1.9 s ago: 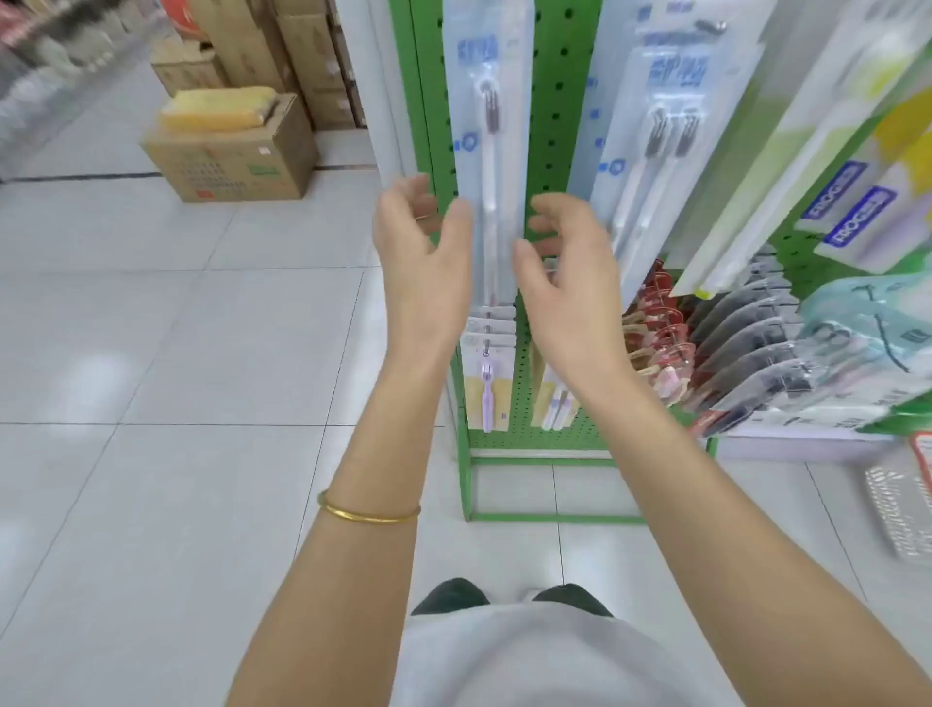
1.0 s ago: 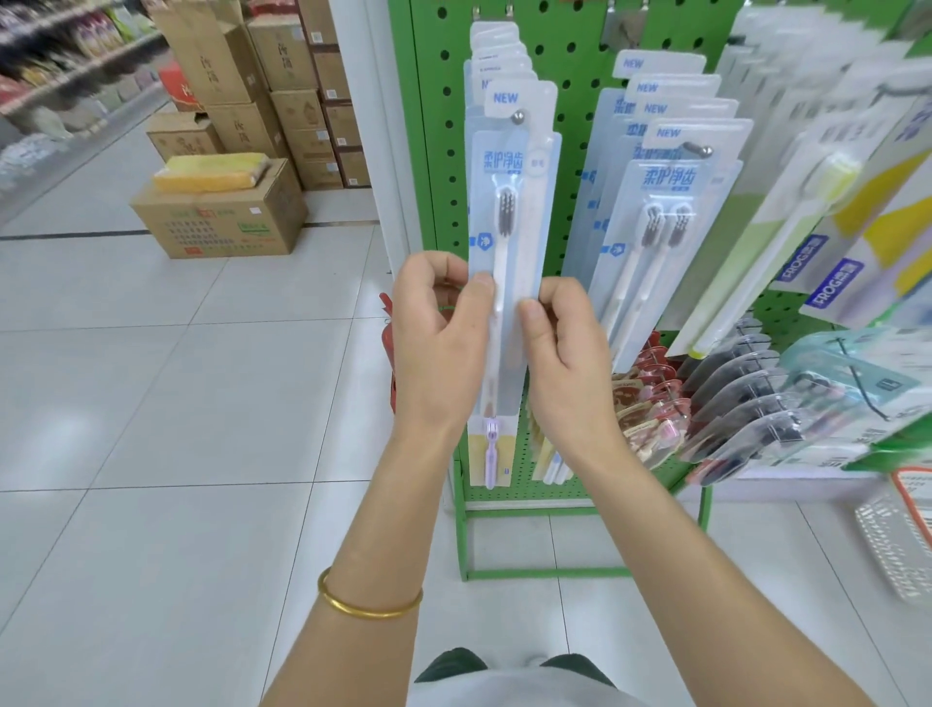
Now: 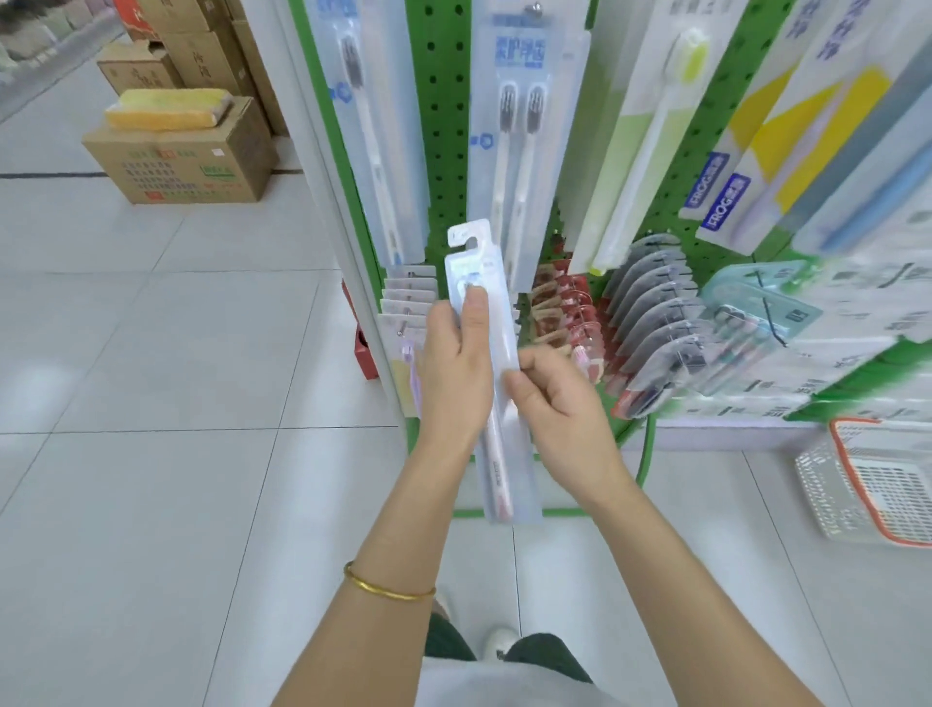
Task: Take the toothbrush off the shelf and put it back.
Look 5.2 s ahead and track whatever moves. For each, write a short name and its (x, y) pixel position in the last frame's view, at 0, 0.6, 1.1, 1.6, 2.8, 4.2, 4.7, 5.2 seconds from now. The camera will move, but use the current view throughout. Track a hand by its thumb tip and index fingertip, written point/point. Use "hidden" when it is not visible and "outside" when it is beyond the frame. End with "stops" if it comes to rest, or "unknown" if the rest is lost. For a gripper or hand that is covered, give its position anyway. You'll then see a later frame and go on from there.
light blue single toothbrush pack, pink handle tip: (495, 372) (550, 417) (551, 438) (554, 467) (603, 420) (384, 191) (362, 172) (365, 155)
left hand: (475, 285)/(480, 329) (572, 444)/(530, 386) (553, 476)/(570, 422) (546, 381)/(572, 406) (582, 562)/(565, 473) (374, 176)/(386, 192) (339, 153)/(365, 176) (338, 146)/(337, 168)
right hand: (507, 370)/(498, 380) (566, 407)/(553, 403) (585, 426)/(579, 409) (565, 442)/(557, 442) (631, 393)/(621, 393) (388, 115)/(403, 169) (366, 102)/(372, 139) outside

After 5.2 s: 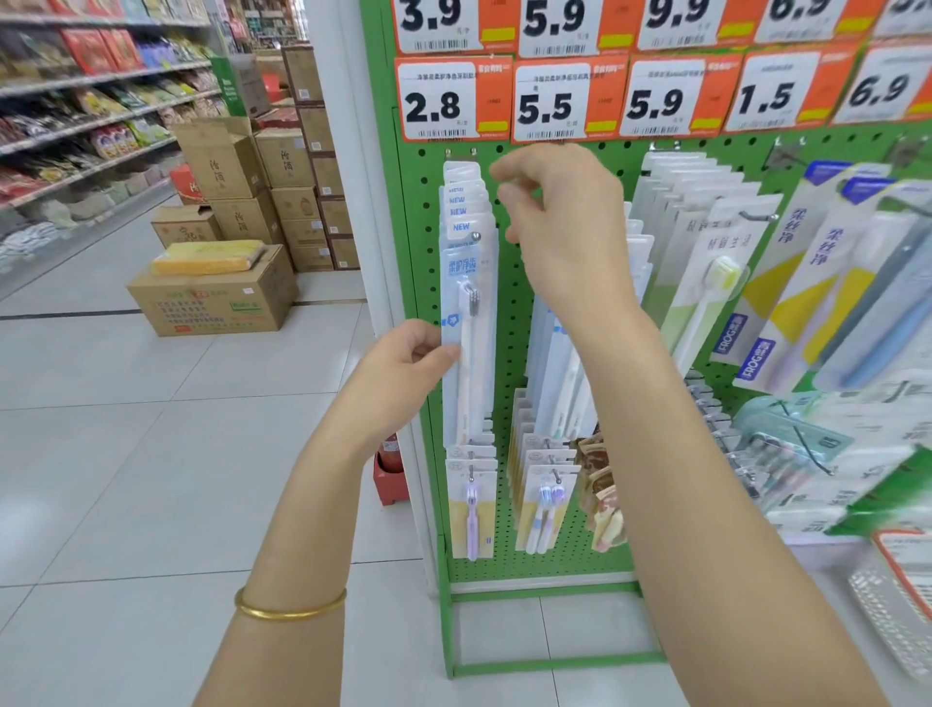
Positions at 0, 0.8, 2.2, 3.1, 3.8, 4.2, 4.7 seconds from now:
light blue single toothbrush pack, blue handle tip: hidden (509, 316) (670, 589) (704, 557) (681, 559) (662, 595) (628, 579)
left hand: (453, 340)/(452, 356) (457, 279)/(417, 249) (637, 462)/(652, 497) outside/(681, 552) (701, 651)/(693, 654) (651, 508)/(646, 513) (602, 461)/(621, 475)
right hand: (515, 180)/(492, 163) (531, 205)/(517, 213) (678, 541)/(719, 589) (727, 532)/(729, 558) (709, 540)/(704, 540) (681, 573)/(684, 577) (637, 587)/(627, 555)

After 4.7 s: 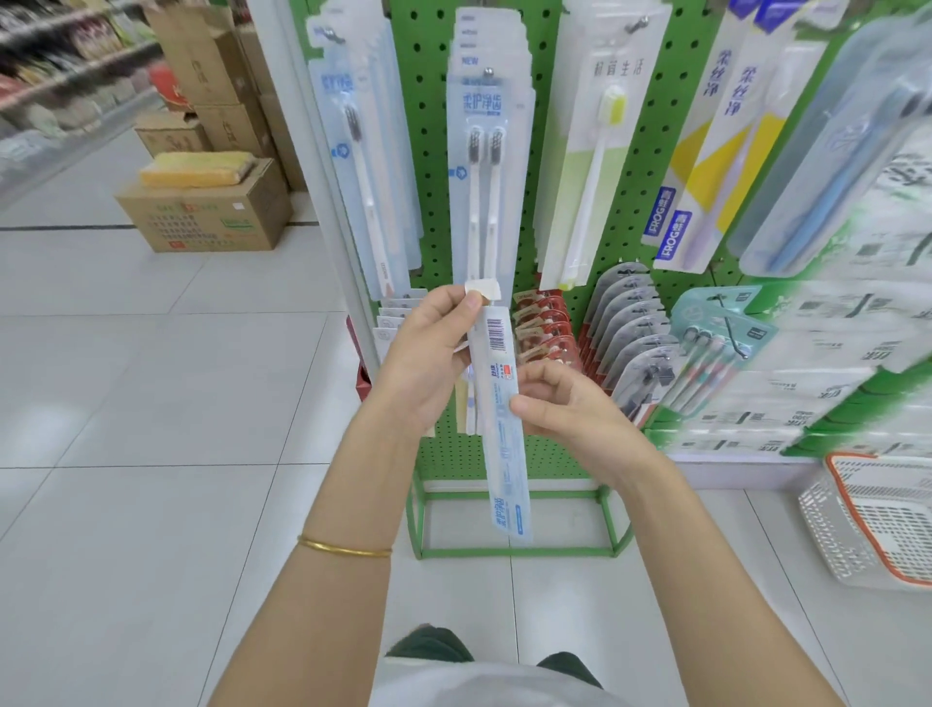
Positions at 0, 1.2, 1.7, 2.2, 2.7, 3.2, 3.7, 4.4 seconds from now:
light blue single toothbrush pack, blue handle tip: (499, 408) (372, 190) (362, 185) stops
light blue single toothbrush pack, blue handle tip: hidden hidden hidden hidden hidden (405, 151) (470, 276) (562, 411)
left hand: (478, 296)/(490, 306) (332, 101)/(326, 79) (338, 108)/(333, 83) (339, 105)/(317, 72) (316, 82)/(265, 33) (349, 109)/(320, 63) (472, 185)/(487, 183) (537, 298)/(555, 328)
right hand: (497, 407)/(503, 390) (317, 164)/(390, 169) (393, 78)/(392, 52) outside outside/(373, 8) outside/(414, 2) (515, 140)/(505, 134) (567, 382)/(595, 412)

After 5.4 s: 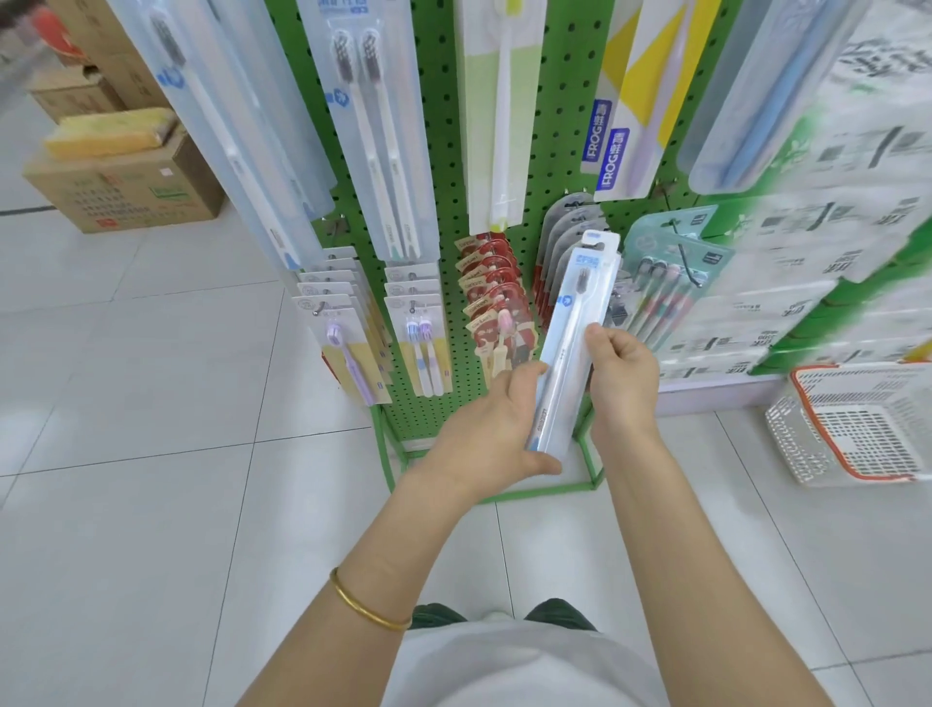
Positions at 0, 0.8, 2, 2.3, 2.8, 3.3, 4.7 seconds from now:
light blue single toothbrush pack, blue handle tip: (572, 350) (537, 350) (343, 242) (265, 148) (242, 139) (228, 125) (227, 122)
left hand: (566, 463)/(545, 357) (537, 386)/(530, 405) (183, 74)/(215, 72) (142, 5)/outside outside (146, 11)/outside outside
right hand: (591, 326)/(586, 350) (552, 335)/(545, 334) (286, 259)/(324, 211) (158, 142)/(258, 121) (138, 121)/(228, 116) outside outside

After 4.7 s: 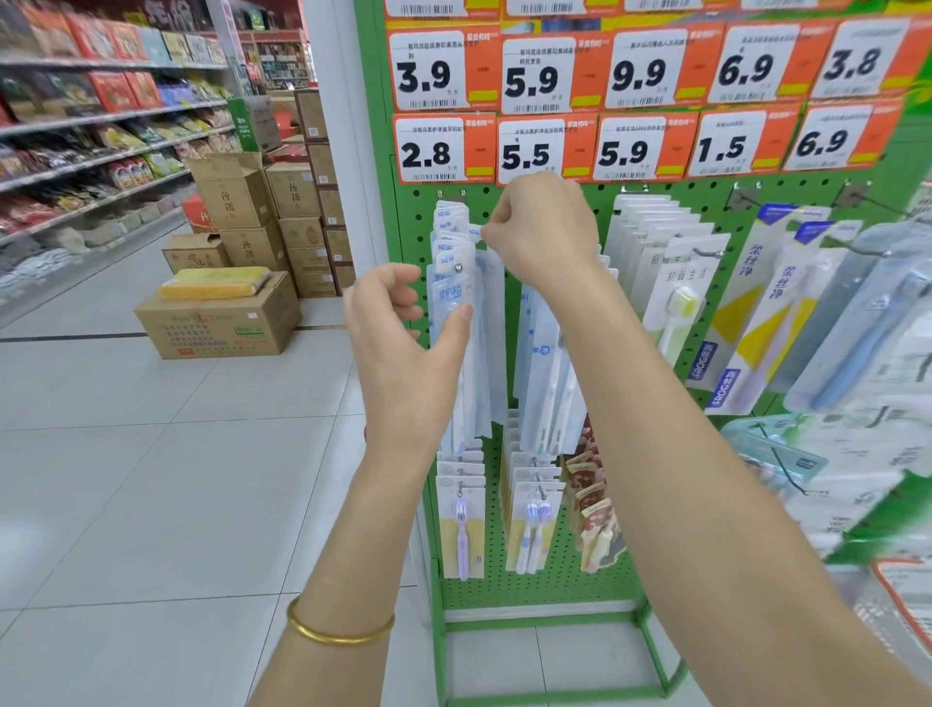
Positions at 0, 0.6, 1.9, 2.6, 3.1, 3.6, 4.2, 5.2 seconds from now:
light blue single toothbrush pack, blue handle tip: (492, 328) (543, 400) (663, 582) (668, 544) (652, 562) (636, 587) (626, 586) (476, 386)
left hand: (464, 304)/(421, 268) (546, 364)/(529, 346) (726, 605)/(679, 545) (687, 680)/(679, 573) (683, 656)/(682, 657) (648, 533)/(657, 554) (615, 477)/(629, 488) (442, 318)/(447, 301)
right hand: (503, 220)/(498, 238) (583, 294)/(588, 317) (697, 543)/(715, 572) (710, 526)/(699, 540) (684, 552)/(681, 551) (665, 581)/(675, 587) (655, 583)/(639, 576) (444, 372)/(510, 376)

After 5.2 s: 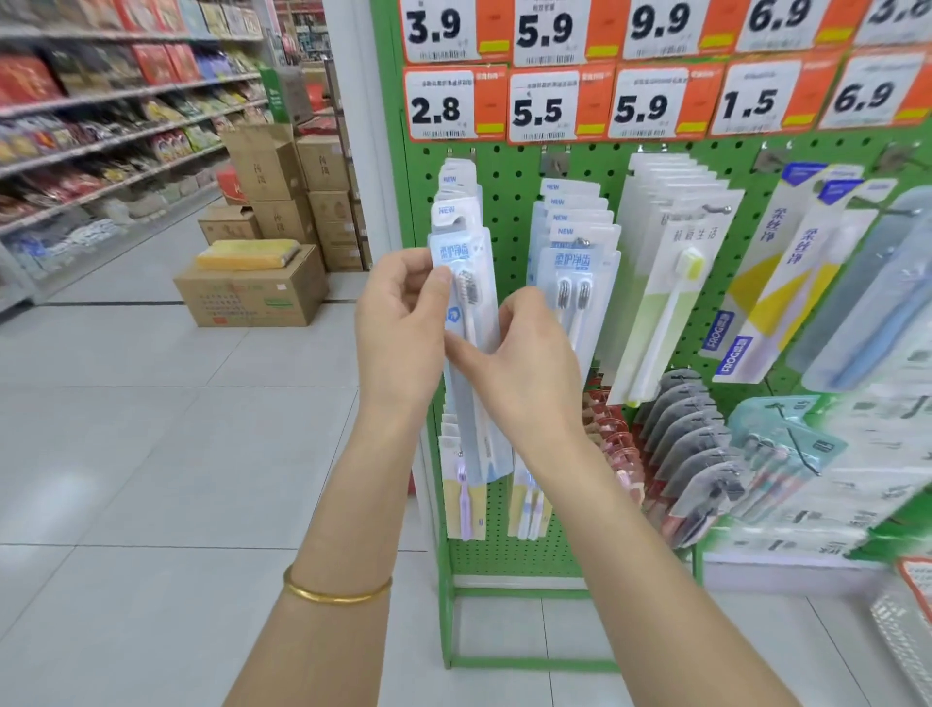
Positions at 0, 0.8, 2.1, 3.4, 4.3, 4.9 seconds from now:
light blue single toothbrush pack, blue handle tip: (473, 343) (458, 333) (457, 325) stops
light blue single toothbrush pack, green handle tip: hidden hidden (500, 286) (654, 526) (669, 566) (704, 531)
left hand: (436, 268)/(442, 253) (426, 251)/(434, 242) (430, 247)/(437, 242) (643, 434)/(642, 438) (694, 567)/(650, 495) (703, 652)/(668, 529)
right hand: (436, 322)/(503, 330) (509, 232)/(501, 221) (525, 170)/(523, 170) (687, 418)/(677, 424) (685, 527)/(688, 551) (719, 511)/(721, 535)

